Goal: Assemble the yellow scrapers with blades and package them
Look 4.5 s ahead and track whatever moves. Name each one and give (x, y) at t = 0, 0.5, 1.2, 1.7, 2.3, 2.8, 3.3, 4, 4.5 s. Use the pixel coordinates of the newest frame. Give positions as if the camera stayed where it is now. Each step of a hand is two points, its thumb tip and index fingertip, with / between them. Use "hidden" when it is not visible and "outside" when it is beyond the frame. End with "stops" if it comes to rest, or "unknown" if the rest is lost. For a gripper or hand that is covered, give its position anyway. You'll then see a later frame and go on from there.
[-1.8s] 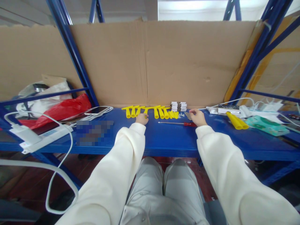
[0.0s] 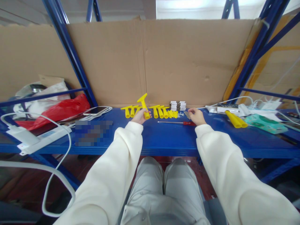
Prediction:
yellow scraper handle: (144, 106) (145, 106) (150, 111) (150, 112) (152, 117) (153, 118) stops
metal scraper blade: hidden hidden hidden hidden (186, 113) (186, 112) (179, 110) (169, 115) (168, 116)
left hand: (149, 111)/(148, 109) (149, 108)/(147, 108) (149, 115)/(149, 112) (153, 113)/(153, 109) (157, 118)/(157, 115) (159, 119)/(158, 115) (159, 119)/(159, 115) stops

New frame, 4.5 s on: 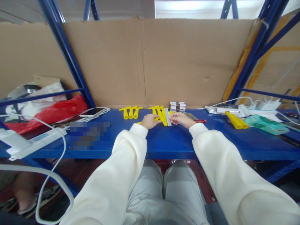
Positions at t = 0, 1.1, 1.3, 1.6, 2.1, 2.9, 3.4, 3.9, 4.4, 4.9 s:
left hand: (160, 121)/(160, 117) (162, 122)/(162, 118) (162, 123)/(162, 117) (163, 123)/(162, 116) (163, 122)/(163, 115) (161, 121)/(166, 117) stops
right hand: (167, 118)/(171, 120) (169, 119)/(171, 121) (168, 119)/(171, 121) (167, 119)/(172, 121) (164, 119)/(171, 119) (177, 114)/(175, 114) unknown

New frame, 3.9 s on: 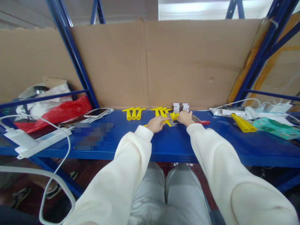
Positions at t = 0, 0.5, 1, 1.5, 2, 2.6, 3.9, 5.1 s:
yellow blade clamp plate: hidden hidden (181, 114) (178, 114) (178, 114) (175, 113) (171, 118) (170, 119)
left hand: (164, 123)/(169, 119) (164, 123)/(169, 118) (164, 123)/(169, 118) (164, 123)/(169, 117) (164, 123)/(168, 118) (164, 124)/(167, 113) (164, 123)/(169, 117) (165, 124)/(169, 119)
right hand: (179, 117)/(178, 115) (178, 117)/(179, 116) (182, 112)/(184, 112) (180, 110)/(180, 111) (180, 113)/(181, 113) (174, 110)/(179, 112) (172, 112)/(175, 113) (190, 119)/(184, 118)

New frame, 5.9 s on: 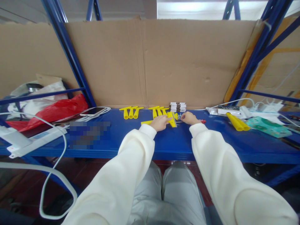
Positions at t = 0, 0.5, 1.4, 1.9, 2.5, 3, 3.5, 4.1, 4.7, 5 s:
yellow scraper handle: (160, 122) (160, 123) (160, 123) (160, 123) (160, 123) (160, 123) (158, 121) (158, 121) (158, 119) (156, 116)
yellow blade clamp plate: (172, 119) (172, 121) (172, 122) (172, 122) (171, 122) (172, 122) (169, 118) (169, 118) (168, 115) (163, 111)
small silver screw: (181, 117) (178, 117) (172, 117) (171, 117) (172, 117) hidden hidden hidden hidden hidden
left hand: (167, 122)/(171, 119) (167, 124)/(171, 121) (167, 125)/(171, 123) (167, 124)/(170, 123) (167, 125)/(171, 123) (166, 124)/(171, 122) (165, 121)/(168, 118) (164, 121)/(166, 113) (163, 118)/(166, 110) (162, 114)/(164, 109)

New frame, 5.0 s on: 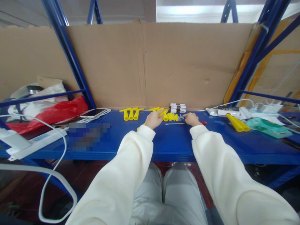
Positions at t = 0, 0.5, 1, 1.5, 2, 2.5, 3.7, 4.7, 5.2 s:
yellow blade clamp plate: (164, 112) (161, 107) (164, 111) stops
small silver screw: hidden hidden hidden hidden (183, 119) (177, 113) (170, 115) stops
left hand: (162, 115)/(164, 110) (164, 113)/(162, 112) (167, 117)/(166, 116) stops
right hand: (186, 119)/(181, 116) (185, 118)/(182, 118) (181, 118)/(182, 118) (183, 118)/(182, 118) (183, 119)/(183, 117) (177, 114)/(175, 116) (166, 116)/(170, 116) stops

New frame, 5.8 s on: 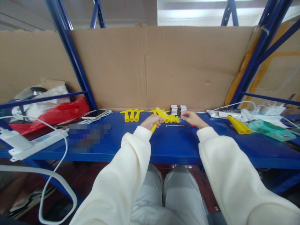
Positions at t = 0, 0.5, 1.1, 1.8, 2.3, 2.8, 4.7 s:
yellow scraper handle: (158, 122) (159, 123) (158, 122) (159, 121) (156, 119) (157, 119) (151, 118)
yellow blade clamp plate: (162, 114) (164, 114) (163, 113) (164, 113) (163, 110) (163, 110) (154, 111)
small silver screw: (181, 116) (170, 119) (169, 118) (170, 117) hidden hidden hidden
left hand: (165, 121)/(163, 118) (168, 122)/(165, 119) (167, 120)/(164, 118) (168, 121)/(165, 119) (167, 118)/(160, 116) (169, 118)/(162, 116) (157, 118)/(155, 116)
right hand: (180, 117)/(181, 117) (169, 118)/(170, 120) (171, 119)/(168, 120) (171, 117)/(169, 119) (173, 113)/(171, 115) (173, 114)/(170, 116) (192, 126)/(194, 125)

